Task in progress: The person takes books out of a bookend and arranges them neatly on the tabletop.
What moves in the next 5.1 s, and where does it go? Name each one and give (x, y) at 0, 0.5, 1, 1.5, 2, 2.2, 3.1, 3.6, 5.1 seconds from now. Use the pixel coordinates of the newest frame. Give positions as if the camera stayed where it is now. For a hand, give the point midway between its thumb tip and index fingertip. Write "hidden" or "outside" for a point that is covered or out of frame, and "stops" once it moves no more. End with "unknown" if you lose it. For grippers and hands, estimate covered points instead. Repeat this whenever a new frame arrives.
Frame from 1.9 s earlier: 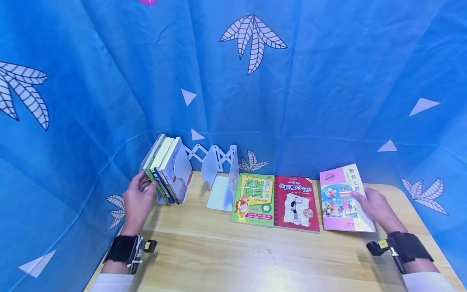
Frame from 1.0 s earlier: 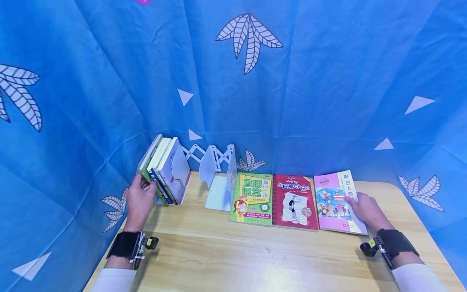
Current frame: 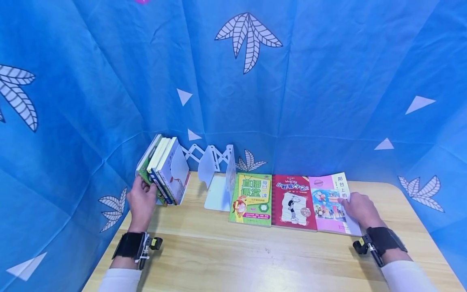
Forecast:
dark green book with cartoon children: (150, 168) (150, 169) (149, 171) (148, 176) (147, 185) (146, 189) (140, 208) (146, 213) (199, 224)
left hand: (144, 181) (145, 181) (144, 183) (142, 188) (138, 197) (137, 200) (124, 224) (123, 231) (173, 235)
right hand: (342, 203) (343, 202) (343, 204) (345, 202) (335, 204) (331, 205) (319, 209) (318, 212) (310, 217)

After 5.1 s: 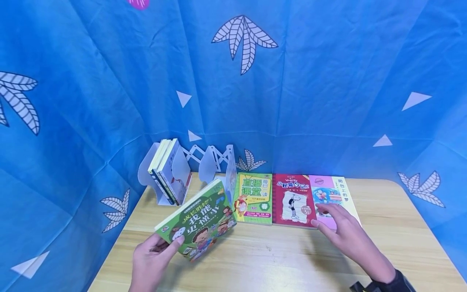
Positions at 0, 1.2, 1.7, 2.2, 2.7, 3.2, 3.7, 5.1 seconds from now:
dark green book with cartoon children: (200, 222) (260, 237) (273, 243) (275, 245) (275, 246) (289, 235) (323, 213) (386, 186)
left hand: (175, 234) (231, 241) (243, 245) (245, 246) (244, 241) (236, 233) (215, 218) (149, 196)
right hand: (310, 215) (291, 221) (282, 233) (281, 239) (284, 241) (300, 227) (331, 207) (395, 181)

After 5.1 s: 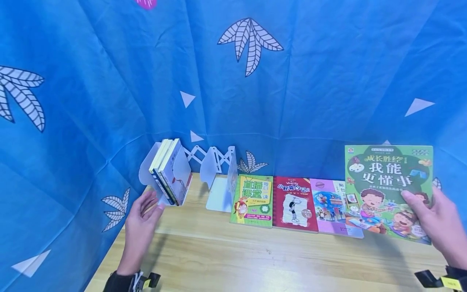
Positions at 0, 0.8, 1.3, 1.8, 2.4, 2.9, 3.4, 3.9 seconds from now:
dark green book with cartoon children: (387, 191) (393, 195) (392, 202) (391, 204) (385, 205) (384, 207) (381, 209) (381, 211)
left hand: (150, 196) (145, 193) (145, 194) (143, 191) (140, 186) (146, 183) (149, 180) (150, 178)
right hand: (397, 186) (406, 187) (407, 191) (403, 193) (399, 194) (396, 202) (396, 208) (392, 215)

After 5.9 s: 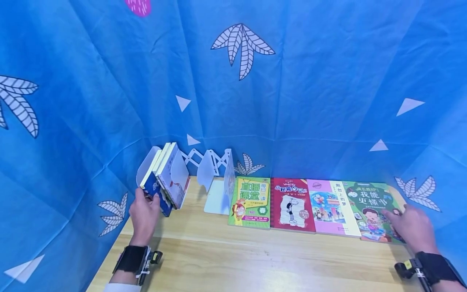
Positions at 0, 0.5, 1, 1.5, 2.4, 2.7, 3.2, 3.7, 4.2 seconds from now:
blue Wimpy Kid book: (155, 183) (155, 191) (151, 201) (147, 206) (169, 214) (183, 215) (208, 222) (233, 232) (251, 241)
left hand: (146, 194) (143, 200) (135, 209) (128, 217) (146, 225) (160, 225) (184, 230) (209, 236) (224, 244)
right hand: (389, 210) (380, 205) (367, 201) (355, 204) (336, 214) (325, 219) (308, 224) (296, 230) (285, 236)

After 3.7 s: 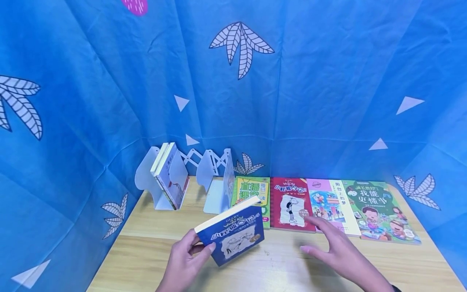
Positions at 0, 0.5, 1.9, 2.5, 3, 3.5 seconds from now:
blue Wimpy Kid book: (233, 233) (251, 242) (276, 260) (299, 255) (339, 251) (362, 252)
left hand: (209, 237) (224, 246) (247, 251) (217, 227) (167, 199) (135, 181)
right hand: (297, 230) (285, 237) (287, 250) (308, 244) (348, 242) (373, 246)

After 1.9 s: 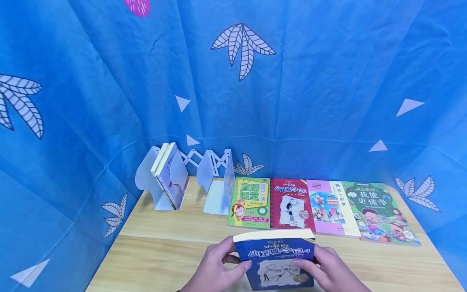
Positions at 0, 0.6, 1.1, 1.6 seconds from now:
blue Wimpy Kid book: (277, 260) (299, 256) (339, 252) (362, 252)
left hand: (247, 251) (218, 227) (168, 199) (136, 180)
right hand: (287, 250) (308, 244) (348, 243) (373, 247)

